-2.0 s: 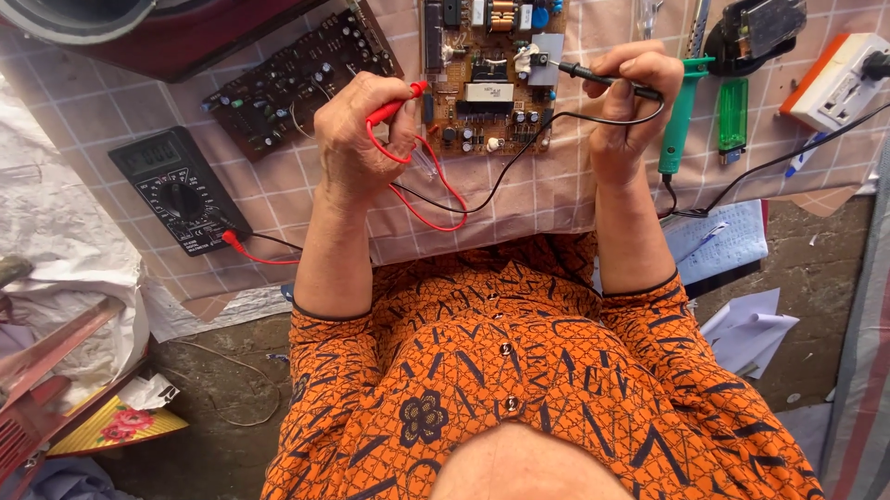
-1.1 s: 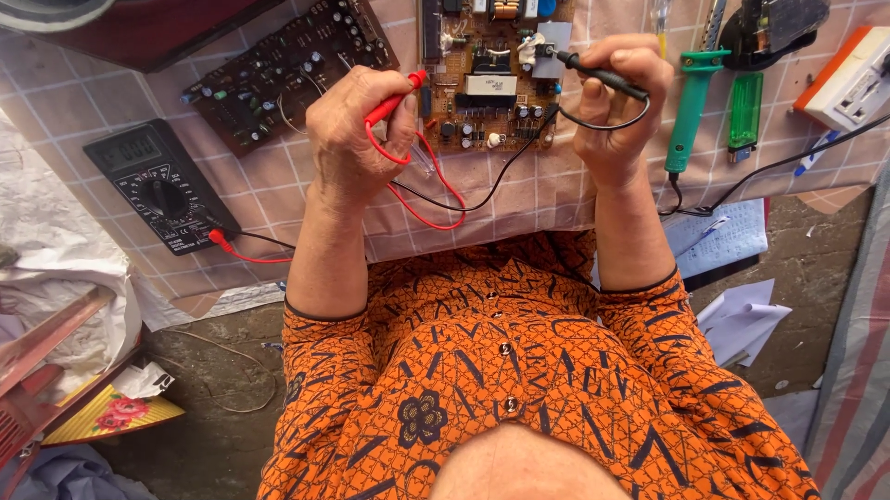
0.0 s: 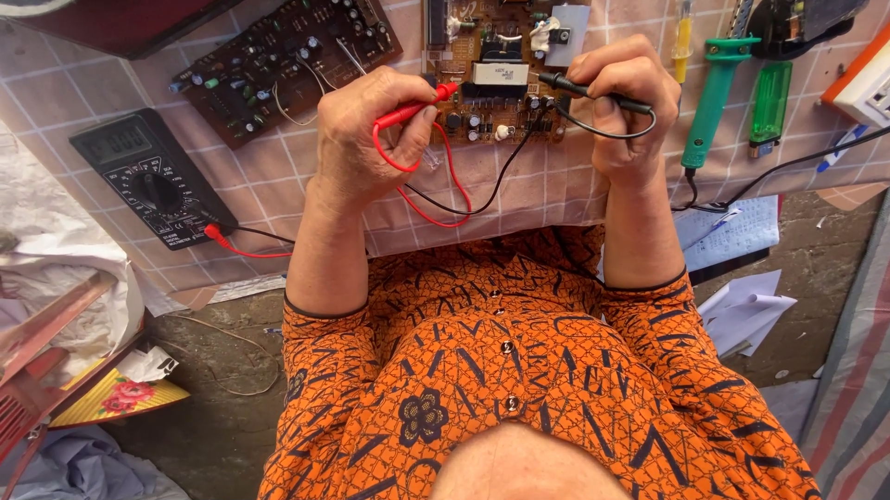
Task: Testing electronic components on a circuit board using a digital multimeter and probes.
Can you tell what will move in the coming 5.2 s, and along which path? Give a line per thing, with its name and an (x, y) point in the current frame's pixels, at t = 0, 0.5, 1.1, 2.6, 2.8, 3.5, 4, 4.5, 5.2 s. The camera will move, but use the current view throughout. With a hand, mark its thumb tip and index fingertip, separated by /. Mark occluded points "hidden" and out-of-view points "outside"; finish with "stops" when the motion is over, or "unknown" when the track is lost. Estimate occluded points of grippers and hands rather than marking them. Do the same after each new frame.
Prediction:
black multimeter probe: (592, 93) (592, 96) (588, 91) (604, 91) (605, 91) (635, 79) (641, 79) (634, 83) (631, 76)
left hand: (430, 101)/(433, 98) (430, 101)/(430, 101) (436, 101)/(436, 98) (415, 102)/(421, 114) (413, 105)/(422, 116) (434, 97)/(431, 97) stops
right hand: (590, 92)/(590, 96) (592, 90)/(587, 96) (594, 92)/(585, 93) (610, 84)/(601, 90) (611, 84)/(602, 91) (647, 63)/(645, 70) (655, 66)/(649, 69) (643, 73)/(640, 75) (628, 76)/(688, 37)

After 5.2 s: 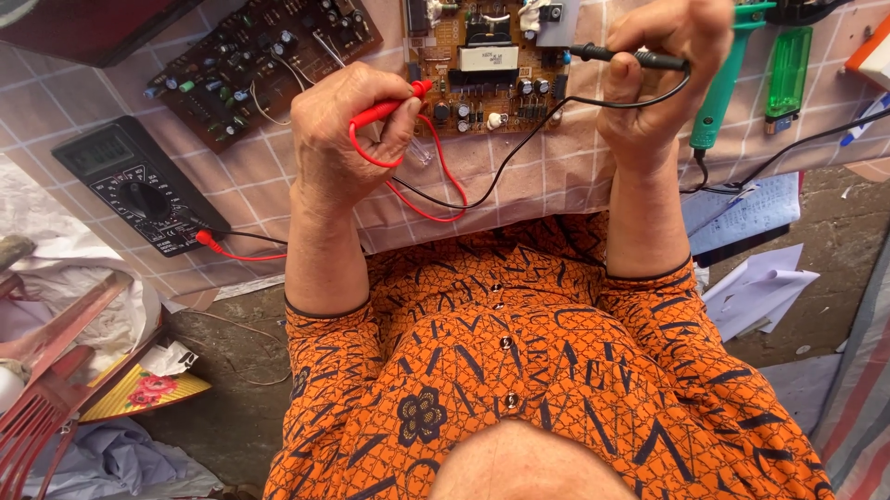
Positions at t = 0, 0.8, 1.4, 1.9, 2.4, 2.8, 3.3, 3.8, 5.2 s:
red multimeter probe: (394, 103) (388, 116) (399, 111) (411, 117) (407, 109) (408, 108) (408, 106) (406, 102) (399, 103)
black multimeter probe: (626, 57) (617, 74) (605, 66) (594, 71) (596, 66) (594, 64) (581, 73) (577, 71) (586, 68)
left hand: (414, 91)/(411, 95) (401, 100)/(401, 111) (423, 94)/(414, 103) (436, 103)/(434, 91) (430, 98)/(427, 88) (431, 97)/(429, 87) (431, 96)/(427, 83) (427, 96)/(427, 84) (426, 94)/(419, 88)
right hand: (624, 56)/(688, 10) (625, 69)/(640, 47) (614, 69)/(635, 45) (600, 74)/(613, 50) (604, 70)/(615, 48) (601, 69)/(611, 49) (585, 78)/(609, 57) (580, 79)/(570, 61) (590, 76)/(589, 66)

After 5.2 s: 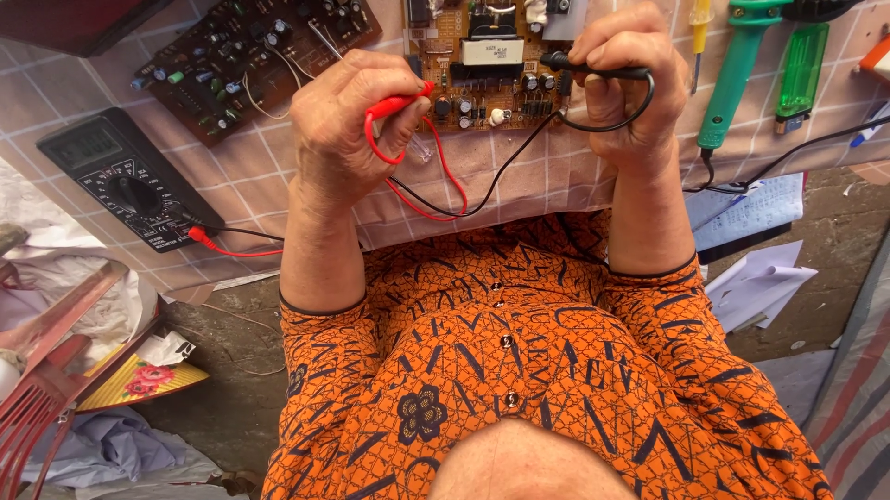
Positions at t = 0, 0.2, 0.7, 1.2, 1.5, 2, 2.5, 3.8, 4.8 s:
red multimeter probe: (399, 101) (402, 103) (402, 107) (407, 98) (407, 99) (408, 104) (395, 108) (385, 117) (391, 115)
black multimeter probe: (594, 68) (594, 68) (591, 72) (590, 67) (603, 58) (597, 66) (626, 57) (609, 67) (610, 60)
left hand: (427, 93)/(420, 86) (427, 94)/(421, 88) (427, 95)/(420, 93) (426, 95)/(424, 70) (424, 93)/(424, 83) (433, 97)/(423, 89) (423, 92)/(411, 97) (414, 102)/(411, 112) (413, 102)/(416, 112)
right hand: (598, 76)/(597, 65) (598, 76)/(597, 65) (598, 79)/(597, 68) (600, 71)/(623, 51) (611, 64)/(629, 49) (604, 67)/(620, 52) (629, 59)/(652, 47) (613, 73)/(625, 61) (614, 64)/(636, 51)

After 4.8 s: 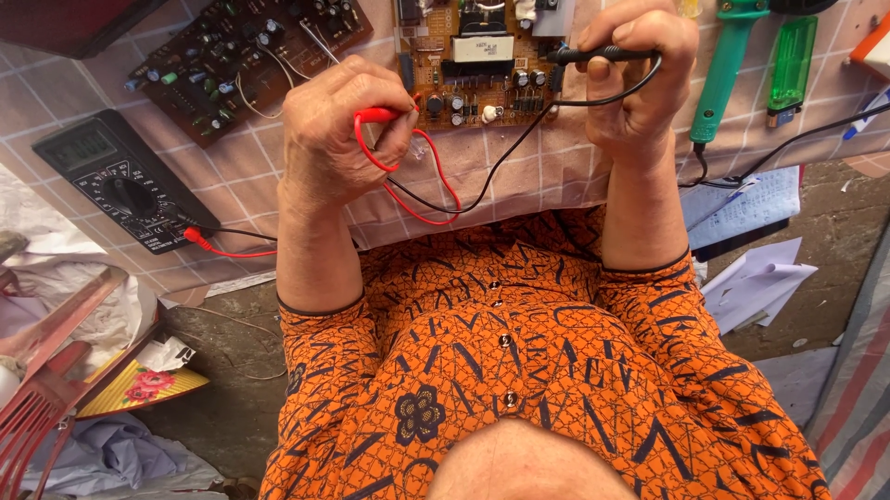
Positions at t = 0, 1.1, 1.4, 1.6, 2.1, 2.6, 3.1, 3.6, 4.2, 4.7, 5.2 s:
red multimeter probe: (384, 112) (393, 127) (389, 131) (378, 130) (381, 135) (391, 132) (397, 133) (376, 136) (398, 177) (399, 182) (399, 94)
black multimeter probe: (601, 54) (603, 73) (598, 79) (596, 81) (595, 83) (593, 79) (598, 88) (597, 135) (604, 160) (625, 142) (626, 56)
left hand: (406, 100)/(408, 109) (420, 123)/(414, 125) (420, 121)/(411, 131) (415, 117)/(407, 130) (420, 120)/(412, 136) (413, 114)/(414, 132) (421, 117)/(421, 129) (411, 128)/(405, 135) (417, 163)/(414, 162) (422, 170)/(418, 164) (432, 81)/(428, 84)
right hand: (605, 58)/(627, 44) (604, 74)/(625, 65) (598, 80)/(616, 73) (597, 81)/(615, 75) (595, 85)/(612, 75) (596, 79)/(613, 70) (596, 85)/(610, 75) (626, 146)/(614, 138) (612, 165)/(604, 165) (627, 139)/(617, 140) (654, 47)/(648, 52)

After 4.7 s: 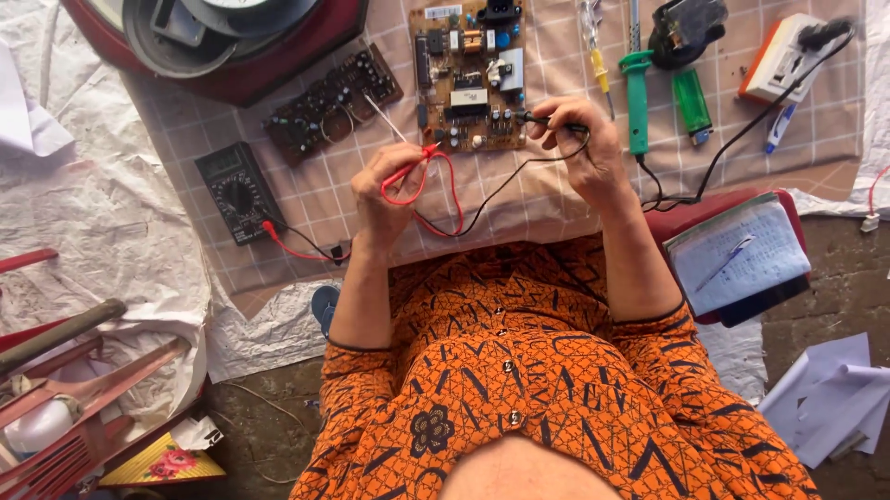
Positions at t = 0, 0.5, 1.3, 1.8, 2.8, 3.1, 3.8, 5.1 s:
red multimeter probe: (409, 165) (409, 102) (402, 102) (396, 100) (392, 97) (396, 103) stops
black multimeter probe: (556, 124) (547, 73) (547, 64) (540, 68) (537, 66) (540, 68) (534, 69) (533, 71)
left hand: (425, 159)/(422, 151) (430, 96)/(427, 95) (415, 91)/(414, 91) (409, 89)/(408, 87) (403, 87)/(405, 89) (408, 95)/(410, 93) stops
right hand: (557, 121)/(550, 123) (562, 66)/(559, 69) (562, 60)/(563, 65) (553, 67)/(554, 69) (539, 72)/(551, 48) (544, 68)/(555, 59) (538, 67)/(544, 63) (535, 70)/(543, 65)

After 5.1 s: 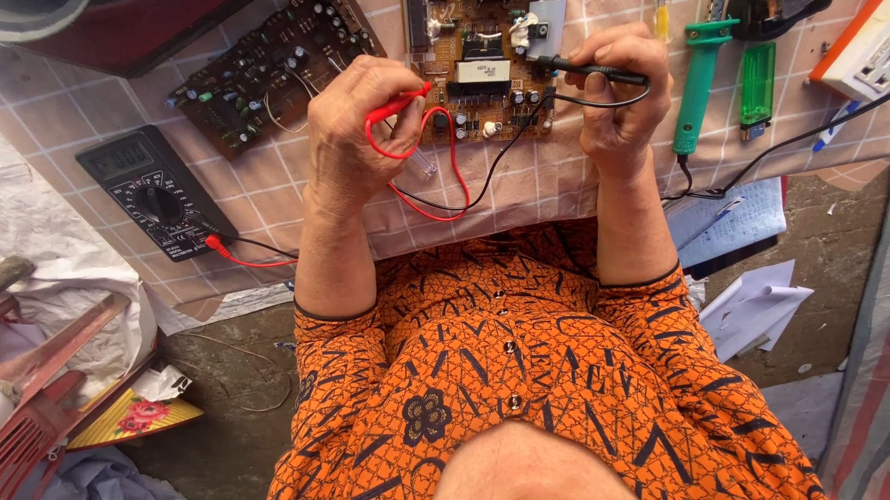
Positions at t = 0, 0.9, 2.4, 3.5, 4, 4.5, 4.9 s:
black multimeter probe: (591, 69) (583, 73) (578, 79) (579, 80) (577, 80) (622, 67) (618, 66)
left hand: (415, 88)/(419, 90) (431, 87)/(422, 70) (430, 88)/(425, 91) (435, 90)/(423, 89) (436, 92)/(423, 92) (424, 91)/(408, 93) (422, 89)/(410, 89)
right hand: (598, 72)/(605, 60) (589, 73)/(590, 65) (582, 79)/(583, 70) (574, 76)/(581, 66) (571, 77)/(577, 73) (651, 60)/(645, 47) (642, 57)/(639, 52)

